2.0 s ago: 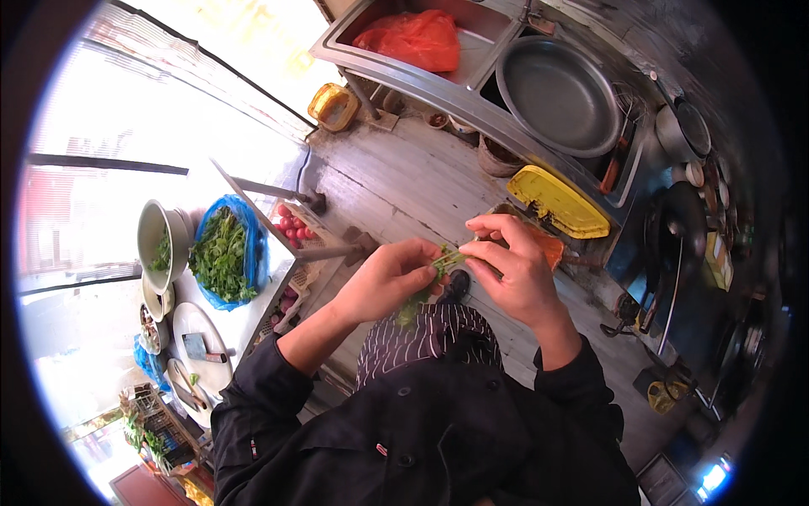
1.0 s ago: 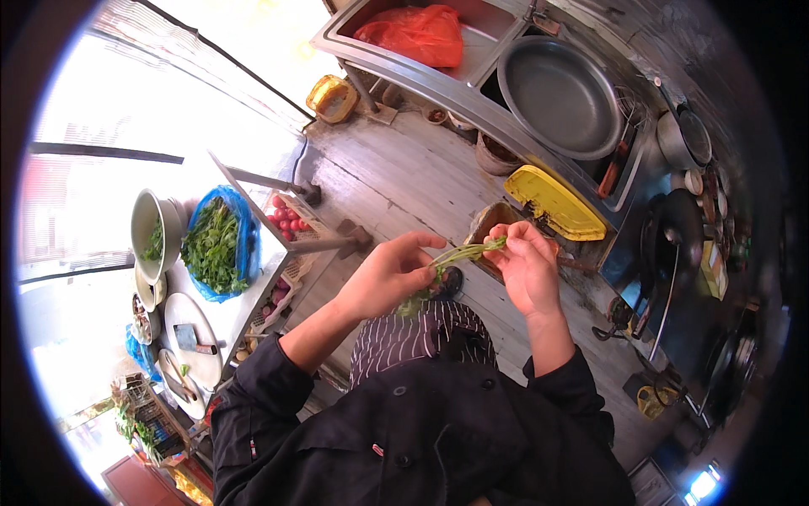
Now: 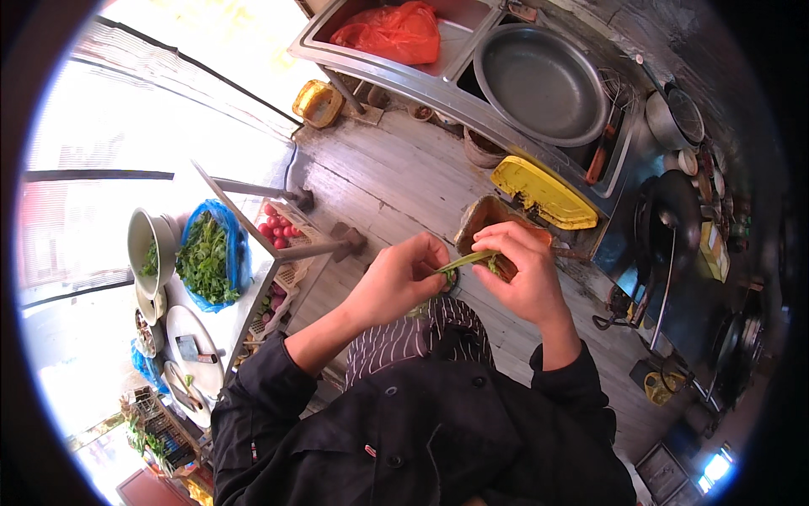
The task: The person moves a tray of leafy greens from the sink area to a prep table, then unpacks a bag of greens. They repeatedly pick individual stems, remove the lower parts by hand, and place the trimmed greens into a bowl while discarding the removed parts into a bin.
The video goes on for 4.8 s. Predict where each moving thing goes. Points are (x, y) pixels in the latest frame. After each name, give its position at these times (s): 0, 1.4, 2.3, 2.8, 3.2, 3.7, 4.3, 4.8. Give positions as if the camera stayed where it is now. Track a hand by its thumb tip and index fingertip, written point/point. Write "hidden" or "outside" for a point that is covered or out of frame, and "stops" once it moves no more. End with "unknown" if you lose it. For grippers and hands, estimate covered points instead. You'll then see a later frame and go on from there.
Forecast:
cilantro sprig: (453, 264) (460, 258) (476, 263) (490, 263) (410, 289) (162, 280) hidden hidden
left hand: (442, 280)/(442, 269) (453, 266)/(447, 259) (480, 266)/(477, 268) (479, 263)/(472, 265) (406, 219)/(407, 229) (146, 248)/(156, 247) (157, 265)/(151, 256) (216, 293)/(212, 280)
right hand: (481, 271)/(480, 248) (560, 252)/(556, 235) (511, 263)/(514, 261) (514, 265)/(516, 264) (543, 267)/(550, 258) (480, 266)/(484, 263) (245, 218)/(245, 213) (214, 217)/(215, 213)

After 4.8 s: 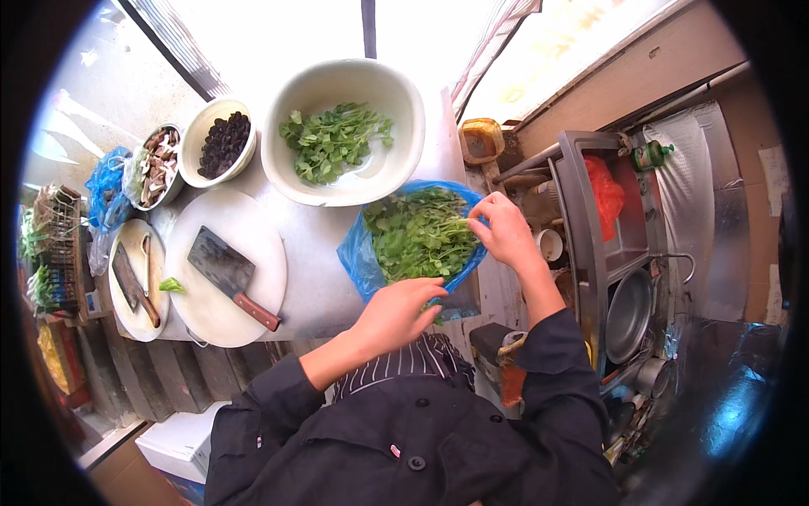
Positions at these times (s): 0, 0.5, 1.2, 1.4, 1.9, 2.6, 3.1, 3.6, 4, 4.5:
bunch of cilantro: (430, 238) (429, 237) (464, 229) (486, 238) (428, 274) (421, 257) (417, 266) hidden hidden hidden
cilantro sprig: hidden hidden hidden hidden hidden hidden (436, 240) (460, 244) (529, 191) (525, 213)
left hand: (436, 310)/(442, 292) (481, 289)/(487, 249) (478, 285)/(471, 240) (484, 307)/(487, 261) (420, 261)/(417, 241) (402, 227)/(401, 226) (406, 230)/(404, 226) (414, 244)/(443, 232) (398, 223)/(429, 200) (466, 219)/(486, 211)
right hand: (474, 222)/(475, 217) (463, 219)/(460, 209) (567, 217)/(562, 199) (592, 209)/(579, 194) (472, 232)/(462, 229) (460, 236)/(460, 217) (470, 235)/(468, 226) (506, 230)/(504, 224) (590, 204)/(583, 194) (591, 226)/(585, 221)

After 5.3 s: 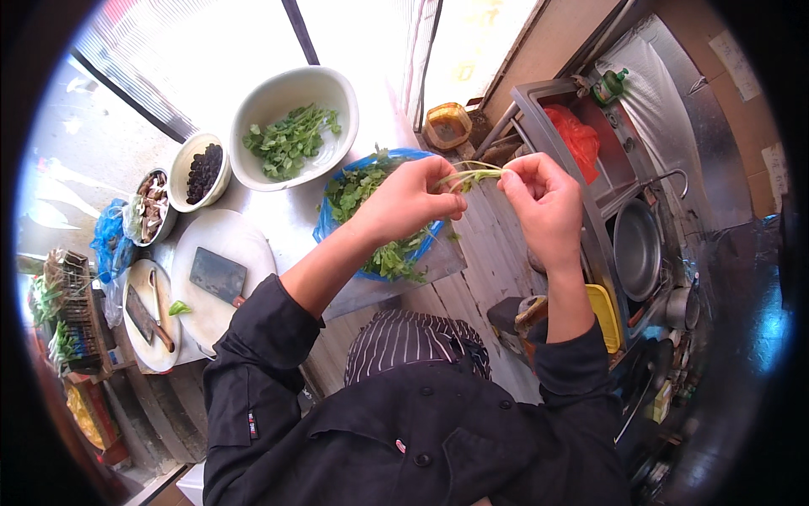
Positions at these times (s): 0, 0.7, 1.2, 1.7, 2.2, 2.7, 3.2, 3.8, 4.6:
cilantro sprig: (465, 177) (550, 261) (573, 310) (492, 284) hidden hidden hidden hidden hidden
cilantro sprig: hidden hidden hidden hidden hidden (399, 199) (392, 190) (411, 191) (508, 217)
left hand: (464, 201)/(460, 192) (562, 251)/(556, 254) (581, 295)/(578, 299) (487, 224)/(487, 228) (302, 92)/(306, 79) (376, 263)/(378, 238) (452, 245)/(431, 203) (446, 237)/(425, 198) (433, 254)/(437, 248)
right hand: (506, 174)/(508, 174) (577, 250)/(581, 248) (609, 313)/(609, 313) (584, 335)/(582, 333) (484, 202)/(478, 194) (419, 176)/(418, 171) (425, 166)/(423, 159) (437, 155)/(434, 149) (567, 168)/(562, 161)

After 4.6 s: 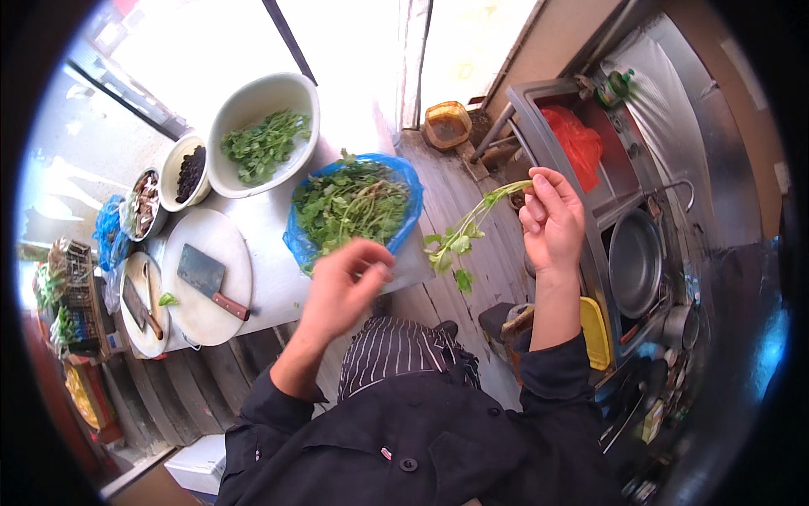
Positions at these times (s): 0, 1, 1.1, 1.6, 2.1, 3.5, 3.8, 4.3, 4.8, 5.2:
cilantro sprig: (468, 230) (580, 347) (596, 365) (608, 389) (608, 385) (603, 392) (598, 387) (582, 389) (426, 275) hidden
left hand: (382, 267)/(388, 261) (573, 302)/(564, 305) (584, 326)/(576, 325) (601, 375)/(604, 370) (600, 382)/(599, 378) (629, 379)/(619, 391) (627, 377)/(619, 387) (616, 366)/(612, 377) (471, 206)/(465, 219) (272, 91)/(268, 79)
right hand: (538, 178)/(533, 170) (619, 335)/(617, 328) (632, 360)/(630, 354) (634, 397)/(634, 392) (634, 393)/(634, 390) (640, 385)/(641, 382) (636, 381)/(638, 377) (624, 374)/(620, 371) (545, 371)/(544, 371) (507, 285)/(508, 280)

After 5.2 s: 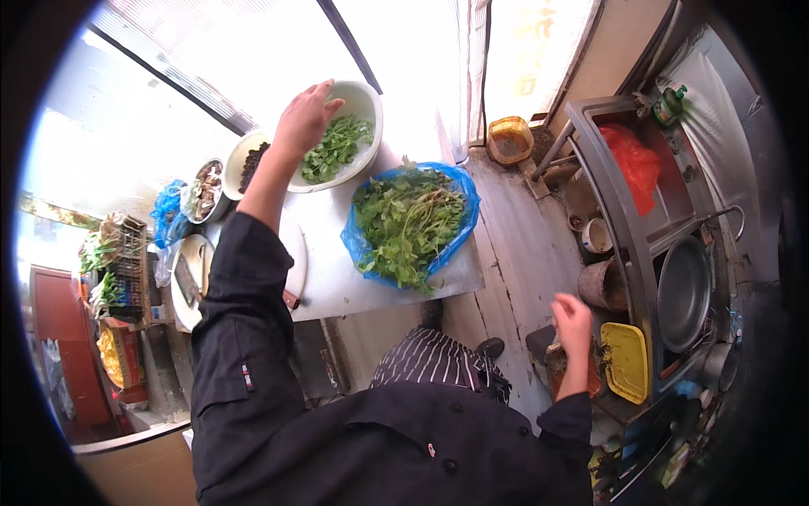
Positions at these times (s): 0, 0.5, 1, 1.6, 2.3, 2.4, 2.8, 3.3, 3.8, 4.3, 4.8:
cilantro sprig: hidden hidden (413, 222) (412, 217) (385, 176) (382, 166) (461, 138) (547, 230) (610, 308) (623, 346) (622, 375)
left hand: (337, 96)/(333, 84) (366, 241)/(370, 227) (458, 276)/(457, 237) (467, 259)/(450, 218) (466, 268)/(447, 232) (464, 264)/(444, 226) (454, 274)/(450, 246) (551, 246)/(551, 204) (608, 309)/(633, 292) (640, 345)/(634, 342) (648, 366)/(632, 374)
right hand: (555, 304)/(556, 299) (438, 198)/(436, 196) (441, 199)/(440, 192) (433, 188)/(439, 187) (421, 139)/(428, 133) (427, 121)/(432, 118) (543, 104)/(541, 107) (609, 227)/(607, 233) (637, 306)/(632, 313) (654, 338)/(646, 343) (660, 365)/(653, 365)

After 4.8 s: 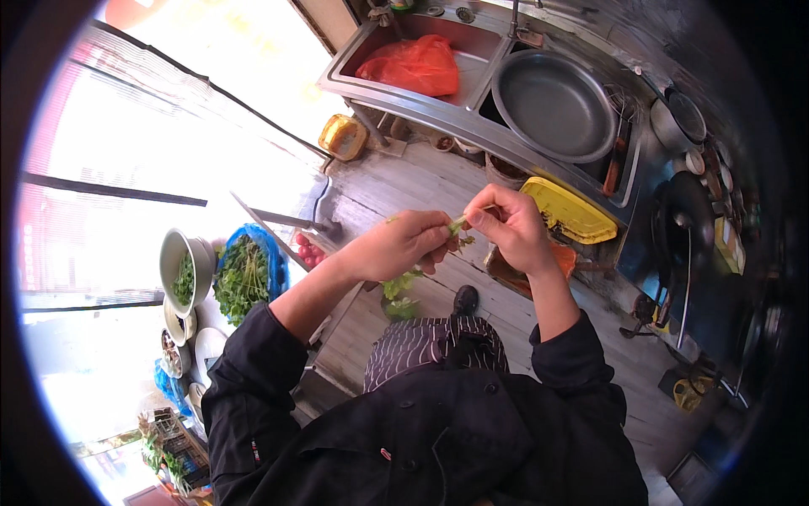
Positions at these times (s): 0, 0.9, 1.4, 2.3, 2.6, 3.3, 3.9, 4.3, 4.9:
cilantro sprig: (417, 263) (461, 290) (387, 285) hidden hidden hidden hidden hidden hidden
cilantro sprig: hidden hidden hidden hidden hidden (194, 282) (205, 248) (230, 250) (304, 236)
left hand: (449, 228)/(451, 248) (459, 232)/(455, 248) (376, 206)/(364, 223) (168, 253)/(159, 244) (212, 299)/(204, 287) (303, 280)/(279, 263) (260, 321)/(266, 317) (200, 259)/(196, 241) (302, 218)/(314, 220)
right hand: (467, 211)/(469, 217) (502, 230)/(499, 234) (564, 259)/(565, 254) (309, 235)/(308, 231) (261, 250)/(260, 251) (192, 250)/(188, 248) (213, 217)/(216, 216) (248, 220)/(252, 220) (333, 209)/(328, 201)

